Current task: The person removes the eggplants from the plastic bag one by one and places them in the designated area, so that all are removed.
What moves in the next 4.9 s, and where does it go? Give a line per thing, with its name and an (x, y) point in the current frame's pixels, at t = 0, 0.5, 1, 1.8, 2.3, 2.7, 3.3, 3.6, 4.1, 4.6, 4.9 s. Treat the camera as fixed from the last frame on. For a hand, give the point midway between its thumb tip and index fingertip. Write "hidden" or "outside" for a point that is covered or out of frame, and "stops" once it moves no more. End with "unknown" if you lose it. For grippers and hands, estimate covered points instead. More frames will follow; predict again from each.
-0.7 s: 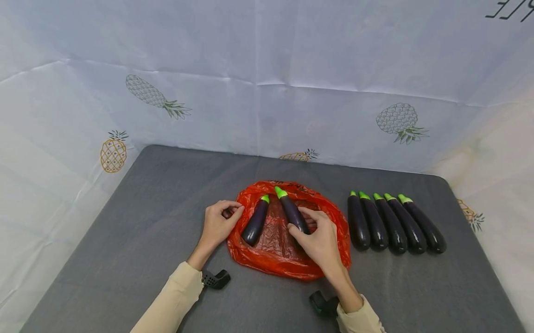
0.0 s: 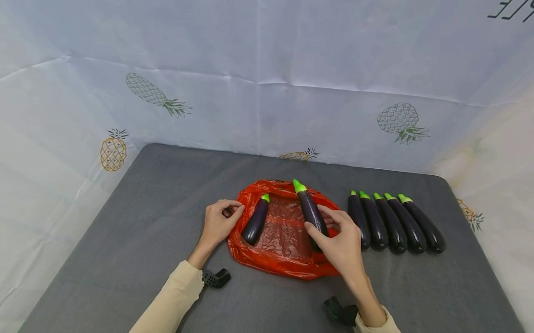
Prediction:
dark purple eggplant with green stem: (311, 214) (334, 226) (350, 239) (374, 277) (384, 293) (384, 295) (381, 289) (381, 288) (379, 285) (378, 283) (375, 283)
right hand: (313, 217) (336, 229) (351, 242) (380, 281) (394, 295) (391, 299) (388, 295) (387, 291) (386, 290) (388, 286) (389, 284)

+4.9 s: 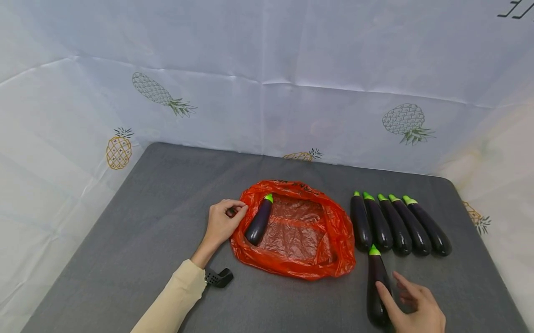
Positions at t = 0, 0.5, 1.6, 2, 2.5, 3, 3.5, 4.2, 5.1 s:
dark purple eggplant with green stem: (260, 220) (260, 220) (260, 220) (260, 220) (260, 220) (260, 220) (259, 219) (273, 220) (283, 219)
right hand: (393, 286) (375, 264) (312, 230) (287, 222) (269, 221) (262, 221) (260, 220) (272, 222) (282, 224)

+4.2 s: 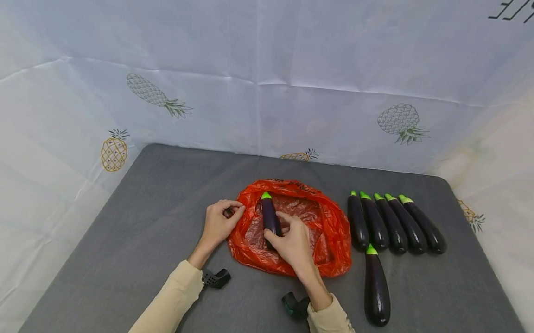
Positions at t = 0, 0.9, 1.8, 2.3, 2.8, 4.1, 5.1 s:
dark purple eggplant with green stem: (270, 220) (280, 220) (289, 218) (301, 218) (315, 227) (369, 259) (408, 297)
right hand: (269, 223) (280, 224) (289, 222) (302, 225) (320, 233) (377, 268) (425, 312)

